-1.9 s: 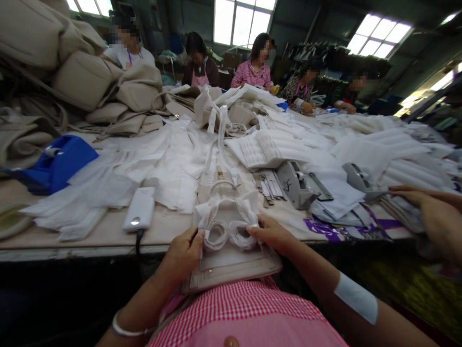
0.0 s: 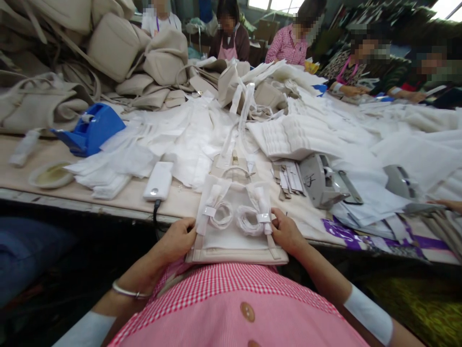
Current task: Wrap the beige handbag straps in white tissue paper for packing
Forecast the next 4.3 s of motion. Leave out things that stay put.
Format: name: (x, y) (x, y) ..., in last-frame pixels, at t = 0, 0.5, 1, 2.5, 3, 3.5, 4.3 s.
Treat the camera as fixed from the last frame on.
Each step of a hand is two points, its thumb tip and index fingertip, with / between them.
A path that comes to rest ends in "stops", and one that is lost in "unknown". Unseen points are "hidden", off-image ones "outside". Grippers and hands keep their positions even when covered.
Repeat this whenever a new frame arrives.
beige handbag with wrapped straps: (235, 219) (236, 223) (234, 222) (278, 246) (274, 240) (240, 201) (232, 218)
left hand: (204, 229)/(199, 235) (194, 217)/(194, 217) (203, 217)/(202, 204) (267, 227)/(278, 208) (240, 229)/(252, 221) (174, 180)/(203, 184) (216, 179)/(208, 176)
right hand: (268, 224)/(264, 215) (277, 214)/(273, 207) (259, 223)/(260, 199) (253, 191)/(250, 177) (254, 190)/(260, 189) (292, 163)/(281, 166) (262, 193)/(267, 178)

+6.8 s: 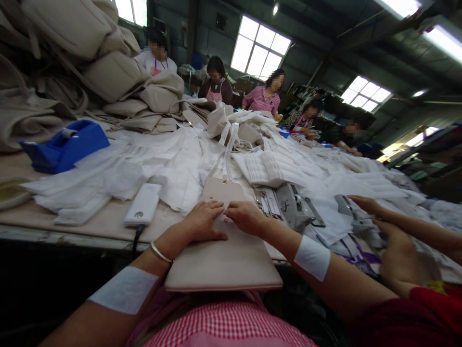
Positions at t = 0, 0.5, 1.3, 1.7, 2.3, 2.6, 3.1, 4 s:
right hand: (229, 215)/(225, 216) (226, 221)/(223, 219) (229, 227)/(229, 225) (226, 218)/(224, 216) (230, 217)/(228, 217) (228, 224)/(227, 221) (233, 204)/(231, 208) (302, 261)/(291, 253)

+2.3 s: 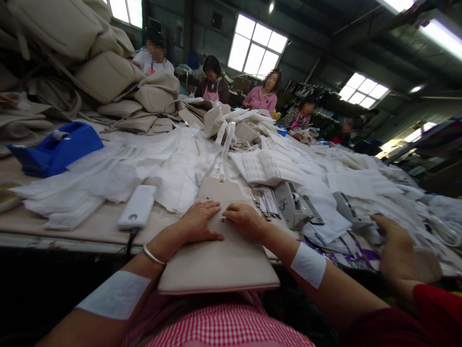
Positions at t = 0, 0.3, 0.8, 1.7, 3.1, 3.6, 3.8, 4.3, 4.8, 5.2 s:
white tissue paper sheet: hidden hidden hidden hidden hidden (372, 179) (352, 175) (288, 161) (222, 208) (216, 215)
left hand: (223, 240)/(221, 207) (222, 240)/(221, 208) (220, 239)/(221, 208) (222, 233)/(221, 205) (220, 246)/(229, 217) unknown
right hand: (226, 218)/(223, 218) (223, 224)/(223, 222) (228, 204)/(226, 208) (300, 260)/(289, 252) (272, 220)/(271, 208) unknown

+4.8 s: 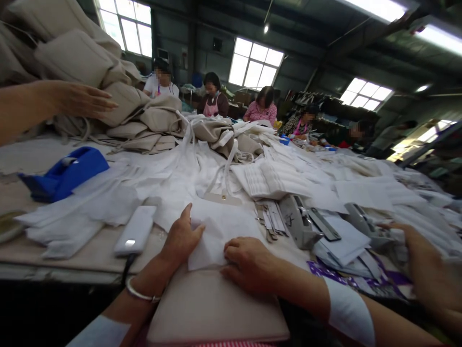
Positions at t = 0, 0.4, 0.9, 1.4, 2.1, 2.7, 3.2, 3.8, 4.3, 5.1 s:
white tissue paper sheet: (222, 231) (217, 239) (225, 240) (230, 242) (227, 240) (229, 239) (231, 239) (230, 249) (214, 256) (209, 251)
left hand: (203, 224)/(190, 203) (202, 227)/(193, 206) (233, 251)/(235, 222) (231, 256)/(234, 229) (229, 253)/(228, 224) (229, 254)/(229, 225) (230, 254)/(230, 225) (224, 256)/(230, 228) (202, 256)/(191, 240) (201, 258)/(191, 246)
right hand: (224, 270)/(227, 262) (216, 245)/(212, 221) (222, 249)/(216, 226) (248, 227)/(245, 220) (231, 239)/(228, 219) (226, 203)/(226, 201) (226, 195)/(229, 194) (228, 219)/(228, 222) (220, 256)/(220, 248) (225, 243)/(223, 246)

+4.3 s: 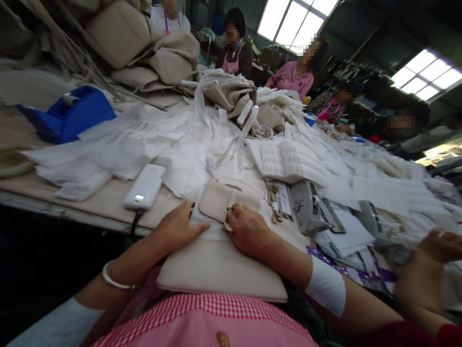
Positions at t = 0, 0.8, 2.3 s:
right hand: (227, 228)/(227, 220) (233, 217)/(230, 219) (236, 211)/(233, 216)

